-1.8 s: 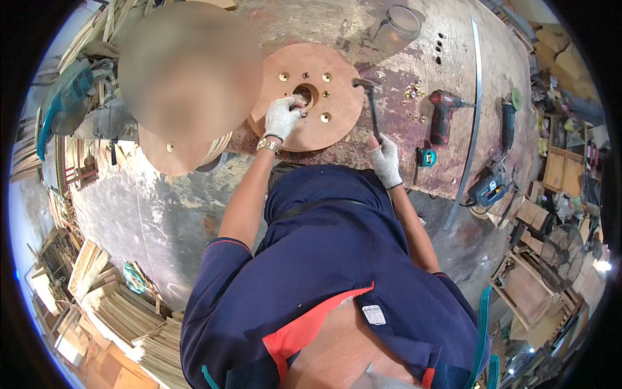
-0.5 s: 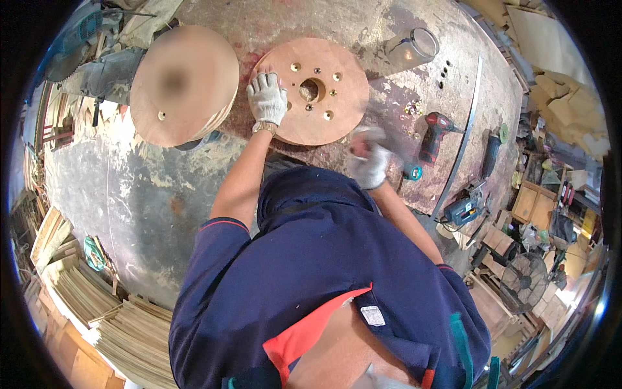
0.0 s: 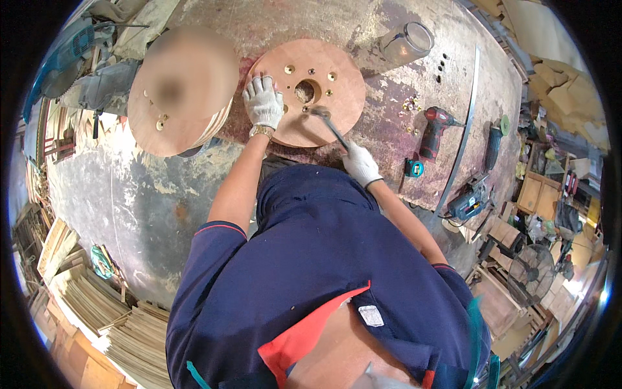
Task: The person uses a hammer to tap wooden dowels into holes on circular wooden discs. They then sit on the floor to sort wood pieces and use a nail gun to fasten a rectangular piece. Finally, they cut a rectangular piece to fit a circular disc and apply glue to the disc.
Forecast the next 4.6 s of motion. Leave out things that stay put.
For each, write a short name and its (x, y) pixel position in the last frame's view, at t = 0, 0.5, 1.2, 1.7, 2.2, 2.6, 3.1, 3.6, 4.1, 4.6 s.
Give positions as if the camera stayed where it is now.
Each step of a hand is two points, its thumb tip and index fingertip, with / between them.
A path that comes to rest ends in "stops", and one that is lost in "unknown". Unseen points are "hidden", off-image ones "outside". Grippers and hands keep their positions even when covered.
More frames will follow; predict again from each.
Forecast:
claw hammer: (332, 128) (314, 124) (375, 144) (398, 157) (399, 152) (400, 150) (400, 149) (371, 118) (344, 96) (367, 46)
left hand: (275, 88)/(265, 76) (273, 88)/(264, 79) (325, 97)/(319, 84) (391, 114)/(390, 106) (274, 93)/(271, 91) (275, 95)/(275, 92) (283, 103)/(283, 89) (261, 96)/(242, 84) (255, 101)/(238, 90) (258, 104)/(246, 96)
right hand: (346, 148)/(352, 148) (336, 148)/(340, 142) (372, 163)/(372, 165) (383, 168)/(378, 172) (385, 165)/(379, 173) (386, 164)/(380, 173) (386, 163)/(380, 172) (370, 140)/(372, 143) (347, 125)/(350, 125) (311, 105)/(318, 108)

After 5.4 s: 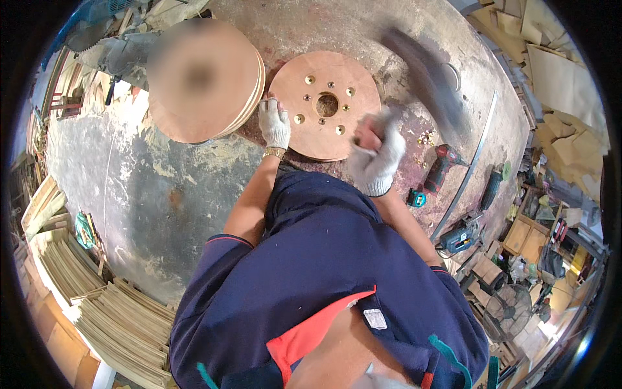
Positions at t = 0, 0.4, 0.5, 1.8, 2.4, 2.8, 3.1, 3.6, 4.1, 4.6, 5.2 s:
claw hammer: (413, 86) (379, 102) (327, 111) (388, 181) (397, 185) (399, 183) (401, 182) (402, 181) (400, 183) (393, 178) (392, 101)
left hand: (282, 106)/(275, 94) (284, 105)/(275, 93) (286, 106)/(274, 94) (310, 107)/(304, 99) (407, 155)/(408, 148) (335, 119)/(333, 116) (326, 123)/(325, 119) (328, 124)/(327, 122) (328, 125)/(327, 125) (328, 142)/(331, 121) (304, 107)/(296, 87)
right hand: (358, 129)/(356, 131) (350, 125)/(350, 127) (346, 138)/(350, 140) (374, 192)/(375, 197) (381, 192)/(376, 195) (384, 193)/(378, 198) (385, 192)/(379, 200) (386, 192)/(380, 201) (386, 192)/(379, 200) (378, 190)/(376, 196) (377, 150)/(387, 141)

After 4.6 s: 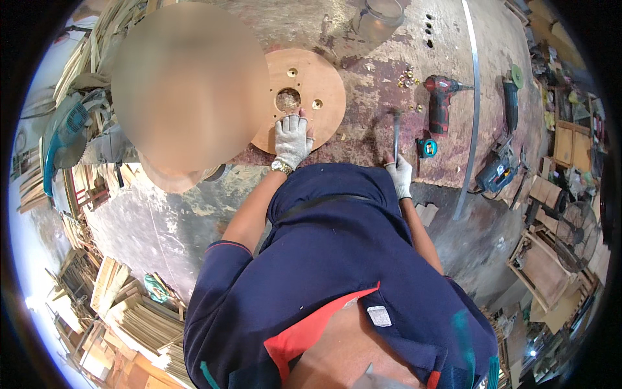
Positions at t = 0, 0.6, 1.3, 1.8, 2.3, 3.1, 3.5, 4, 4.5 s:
claw hammer: (396, 134) (310, 70) (323, 110) (316, 100) (369, 127) (411, 139) (418, 137) stops
pale plywood disc with holes: (290, 101) (290, 101) (290, 101) (290, 101) (290, 98) (315, 108) stops
left hand: (311, 129)/(302, 110) (273, 110)/(254, 97) (276, 108)/(261, 97) (274, 110)/(259, 100) (255, 99)/(234, 94) (390, 115)/(387, 102) (397, 104)/(391, 96) (290, 97)/(288, 94) (293, 105)/(294, 100)
right hand: (384, 153)/(388, 159) (322, 126)/(333, 109) (337, 127)/(346, 127) (332, 132)/(340, 132) (372, 148)/(378, 150) (399, 152)/(398, 154) (404, 150)/(401, 150) (407, 149)/(402, 155) (407, 148)/(402, 155)

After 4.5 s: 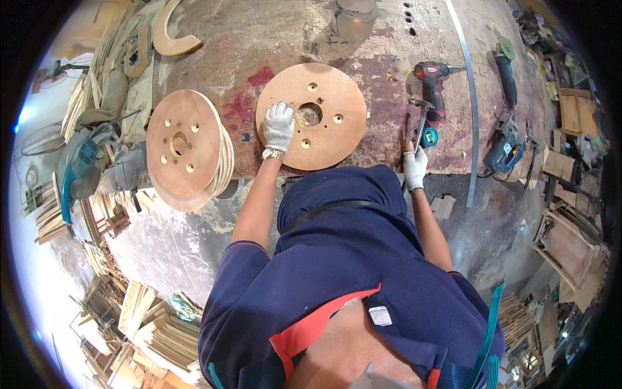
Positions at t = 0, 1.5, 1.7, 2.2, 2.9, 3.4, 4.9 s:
claw hammer: (421, 125) (311, 68) (379, 97) (327, 106) (358, 88) (410, 131) (348, 101)
pale plywood disc with holes: (310, 116) (310, 116) (310, 116) (310, 116) (303, 104) stops
left hand: (291, 116)/(291, 111) (275, 115)/(254, 107) (273, 111)/(253, 103) (272, 113)/(252, 108) (278, 131)/(254, 138) (402, 103)/(401, 93) (305, 110)/(300, 110)
right hand: (410, 142)/(407, 150) (330, 113)/(333, 108) (328, 114)/(331, 111) (344, 125)/(354, 127) (365, 110)/(369, 119) (399, 146)/(397, 151) (360, 126)/(362, 124)

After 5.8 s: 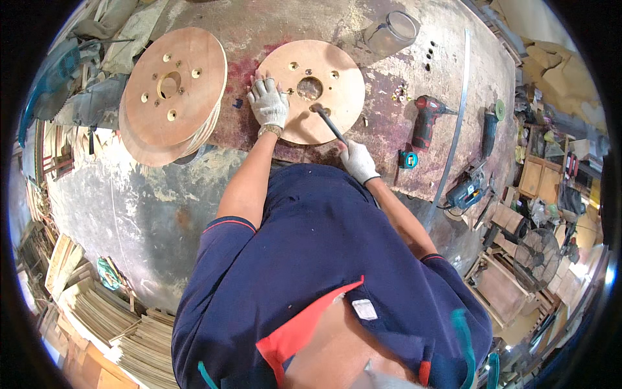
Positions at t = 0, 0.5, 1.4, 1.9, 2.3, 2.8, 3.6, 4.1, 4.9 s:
claw hammer: (328, 124) (338, 109) (404, 145) (404, 145) (405, 143) (405, 145) (453, 67) (454, 62) (369, 74)
left hand: (279, 85)/(266, 72) (275, 87)/(263, 76) (375, 104)/(373, 97) (377, 100)/(375, 96) (317, 102)/(320, 97) (318, 85)/(314, 85) (296, 87)/(283, 70) stops
right hand: (338, 136)/(339, 138) (342, 140)/(346, 140) (384, 160)/(375, 168) (383, 160)/(375, 167) (387, 157)/(378, 166) (386, 155)/(378, 164) (393, 95)/(387, 87) (375, 90)/(379, 83) (366, 106)/(371, 109)

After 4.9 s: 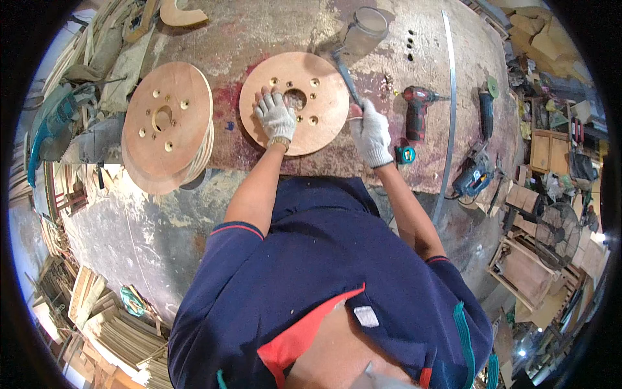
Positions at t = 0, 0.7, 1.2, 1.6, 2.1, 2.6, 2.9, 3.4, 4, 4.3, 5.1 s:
claw hammer: (345, 76) (385, 121) (338, 108) (331, 103) (375, 128) stops
pale plywood disc with holes: (294, 101) (294, 101) (294, 101) (294, 101) (299, 99) (302, 66) (279, 71) (170, 110) stops
left hand: (286, 96)/(274, 85) (262, 110)/(242, 104) (260, 126)/(242, 118) (260, 129)/(243, 121) (265, 118)/(248, 118) (290, 72)/(277, 74) (249, 69)/(244, 83) (157, 148)/(130, 157) (194, 144)/(166, 132) (192, 145)/(166, 131) (196, 142)/(169, 131)
right hand: (353, 109)/(359, 110) (381, 145)/(384, 145) (349, 129)/(354, 129) (346, 127)/(352, 130) (341, 141)/(351, 133) (355, 136)/(354, 129) (354, 137)/(351, 130) (387, 108)/(394, 105) (379, 93)/(382, 83) (378, 95)/(381, 83) (379, 72)/(384, 71)

